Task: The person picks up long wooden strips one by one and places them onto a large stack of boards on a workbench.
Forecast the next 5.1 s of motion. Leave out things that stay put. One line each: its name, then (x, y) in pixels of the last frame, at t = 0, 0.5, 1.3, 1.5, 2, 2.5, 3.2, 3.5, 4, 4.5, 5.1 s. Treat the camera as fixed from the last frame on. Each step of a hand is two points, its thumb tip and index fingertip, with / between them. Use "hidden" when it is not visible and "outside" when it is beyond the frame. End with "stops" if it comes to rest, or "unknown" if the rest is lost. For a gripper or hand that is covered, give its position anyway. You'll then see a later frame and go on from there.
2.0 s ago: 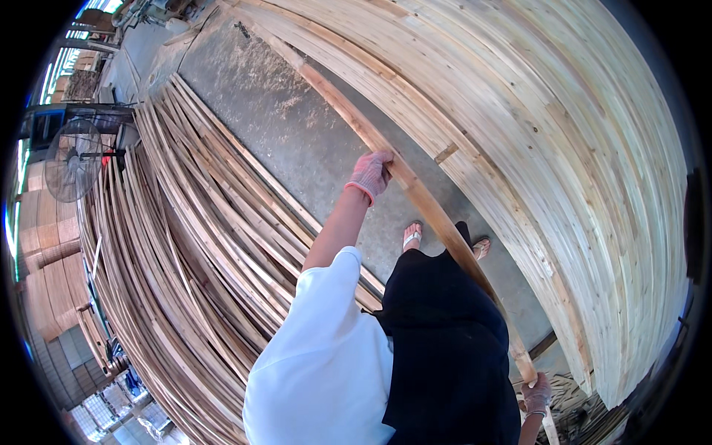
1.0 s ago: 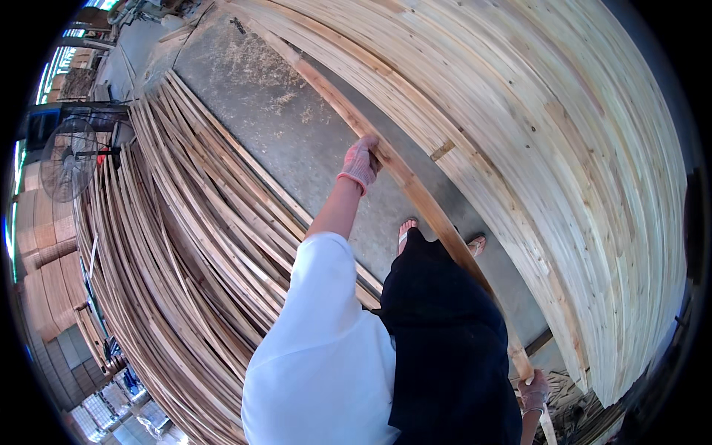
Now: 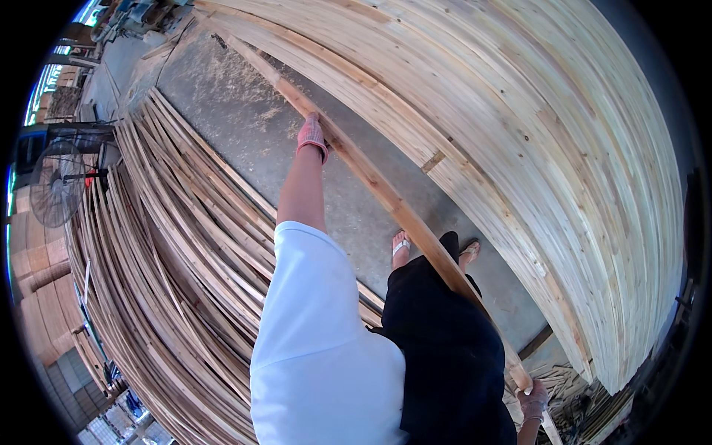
long wooden strip: (400, 209) (398, 204) (399, 208) (455, 281) (462, 306) (442, 282) (327, 212) (320, 159) (309, 144) (323, 113) (387, 190)
left hand: (314, 112)/(320, 121) (307, 110)/(326, 115) (298, 116)/(321, 115) (317, 123)/(317, 117) (288, 119)/(301, 118) (298, 137)/(303, 136) (231, 127)/(246, 128) (239, 105)/(257, 103) (374, 191)/(391, 194) (294, 99)/(314, 95) (436, 236)/(442, 238)
right hand: (518, 394)/(531, 384) (529, 392)/(538, 384) (531, 378)/(541, 369) (530, 388)/(534, 385) (527, 373)/(533, 370) (535, 371)/(542, 365) (495, 354)/(506, 347) (487, 320)/(498, 308) (513, 311)/(519, 303) (547, 304)/(538, 312) (455, 242)/(468, 230)

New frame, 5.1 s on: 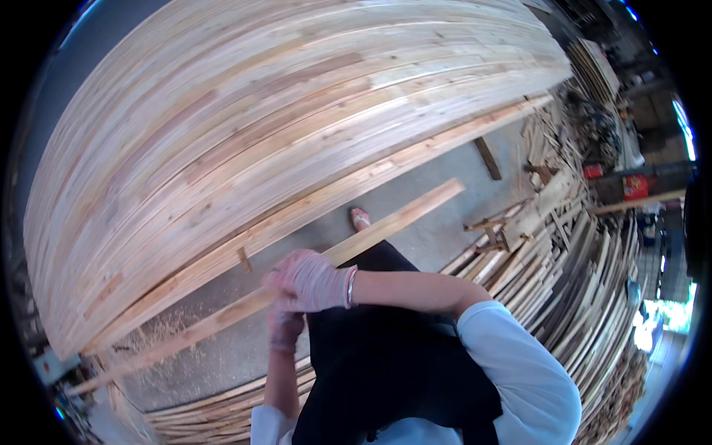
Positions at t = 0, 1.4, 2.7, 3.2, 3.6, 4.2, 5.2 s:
long wooden strip: (261, 298) (102, 365) (102, 365) hidden hidden hidden hidden
long wooden strip: hidden (268, 236) (289, 365) (307, 393) (291, 396) outside outside
left hand: (290, 294)/(298, 284) (286, 324)/(298, 311) (298, 316)/(306, 301) (292, 306)/(297, 291) (287, 302)/(293, 289) (331, 270)/(338, 261) (165, 333)/(168, 320)
right hand: (279, 301)/(279, 278) (420, 181)/(417, 183) (501, 202)/(496, 193) (482, 195)/(475, 185) (482, 202)/(476, 190) (371, 269)/(364, 253) (395, 171)/(411, 179)

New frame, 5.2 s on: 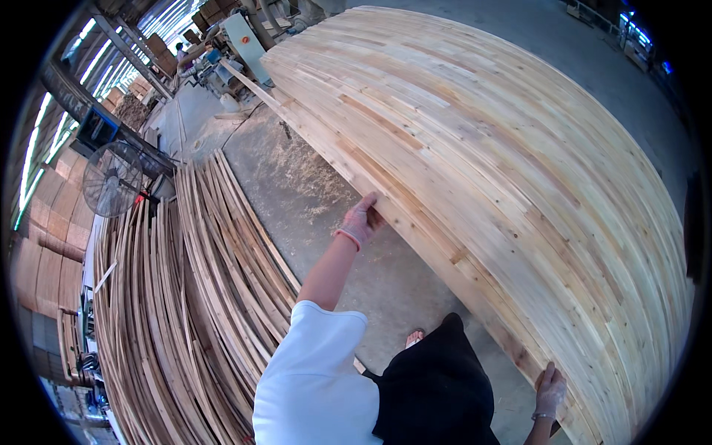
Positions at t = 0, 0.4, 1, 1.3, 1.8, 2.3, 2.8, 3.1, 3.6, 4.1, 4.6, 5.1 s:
long wooden strip: (406, 228) (443, 228) (467, 275) (522, 299) (446, 231) (549, 121) (549, 121) (549, 121) (549, 121) (549, 121) hidden hidden
long wooden strip: hidden hidden hidden hidden hidden (545, 305) (548, 302) (547, 299) (505, 293) (441, 274) (411, 269) (445, 305)
left hand: (376, 197)/(385, 199) (475, 343)/(485, 340) (398, 230)/(406, 231) (403, 252)/(415, 261) (403, 252)/(410, 255) (467, 244)/(475, 261) (500, 247)/(490, 253) (503, 251)/(496, 256) (486, 252)/(505, 262) (436, 255)/(452, 268) (388, 245)/(411, 249) (486, 344)/(492, 353)
right hand: (551, 365)/(545, 379) (485, 306)/(489, 307) (519, 384)/(512, 374) (504, 340)/(494, 332) (477, 337)/(470, 335) (571, 335)/(587, 328) (560, 339)/(584, 328) (566, 338)/(583, 328) (557, 359)/(569, 352) (527, 431)/(535, 430) (508, 405)/(520, 400) (507, 372)/(524, 353)

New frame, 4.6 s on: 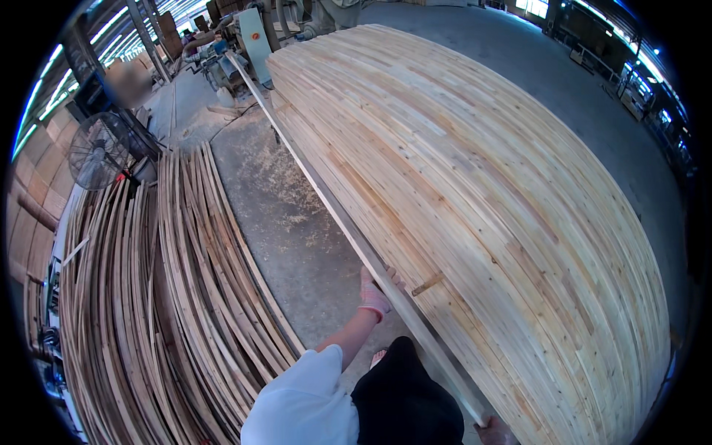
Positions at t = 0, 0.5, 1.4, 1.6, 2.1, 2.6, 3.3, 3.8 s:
long wooden strip: (389, 287) (421, 325) (415, 283) (390, 241) (428, 286) (415, 290) hidden hidden
left hand: (369, 261)/(392, 267) (458, 366)/(462, 374) (428, 286)/(434, 287) (397, 233)/(402, 232) (414, 311)/(430, 309) (395, 277)/(397, 282) (469, 308)/(468, 322) (491, 295)/(484, 306)
right hand: (476, 425)/(487, 422) (478, 393)/(495, 375) (558, 440)/(553, 444) (552, 409)/(547, 415) (470, 329)/(471, 329) (474, 352)/(484, 347) (533, 365)/(550, 357) (542, 365)/(545, 361)

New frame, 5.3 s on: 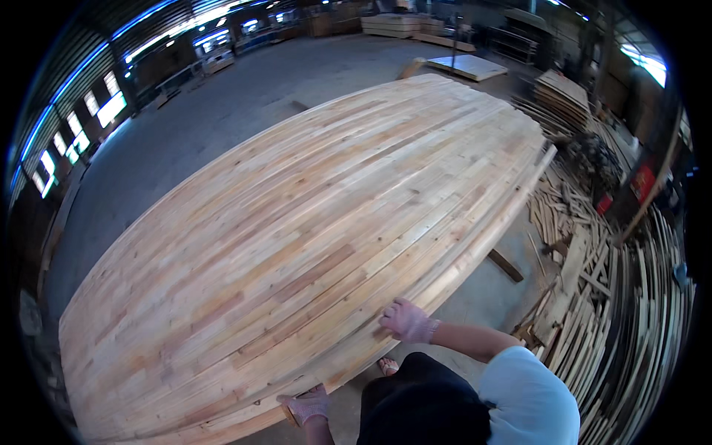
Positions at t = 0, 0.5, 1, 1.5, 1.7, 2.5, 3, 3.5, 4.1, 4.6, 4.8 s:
long wooden strip: (356, 350) outside outside outside outside outside outside outside outside hidden hidden
long wooden strip: hidden hidden hidden hidden hidden hidden hidden hidden (322, 356) (335, 347) (338, 345)
left hand: (276, 395)/(291, 377) (288, 440)/(300, 430) outside outside outside/(309, 434) outside outside outside/(314, 439) outside (278, 377)/(292, 377) (280, 377)/(286, 376)
right hand: (395, 329)/(389, 321) (498, 306)/(492, 299) (490, 320)/(487, 311) (460, 343)/(456, 332) (422, 368)/(419, 356) (485, 293)/(488, 281) (370, 379)/(383, 378) outside/(284, 443) (361, 339)/(362, 318) (367, 343)/(362, 316) (371, 333)/(363, 313)

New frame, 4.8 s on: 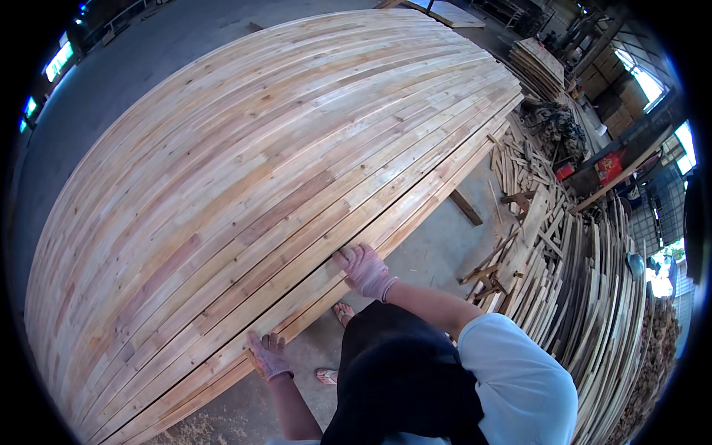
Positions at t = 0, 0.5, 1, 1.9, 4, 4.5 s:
long wooden strip: (311, 291) (307, 301) (253, 416) outside (232, 443) outside
left hand: (249, 335)/(253, 331) (242, 350)/(257, 339) (245, 430)/(253, 412) outside/(244, 441) outside/(255, 434) outside/(228, 444)
right hand: (349, 277)/(339, 253) (351, 265)/(348, 258) (439, 291)/(435, 278) (377, 361)/(373, 344) (437, 274)/(441, 265) (313, 378)/(322, 366)

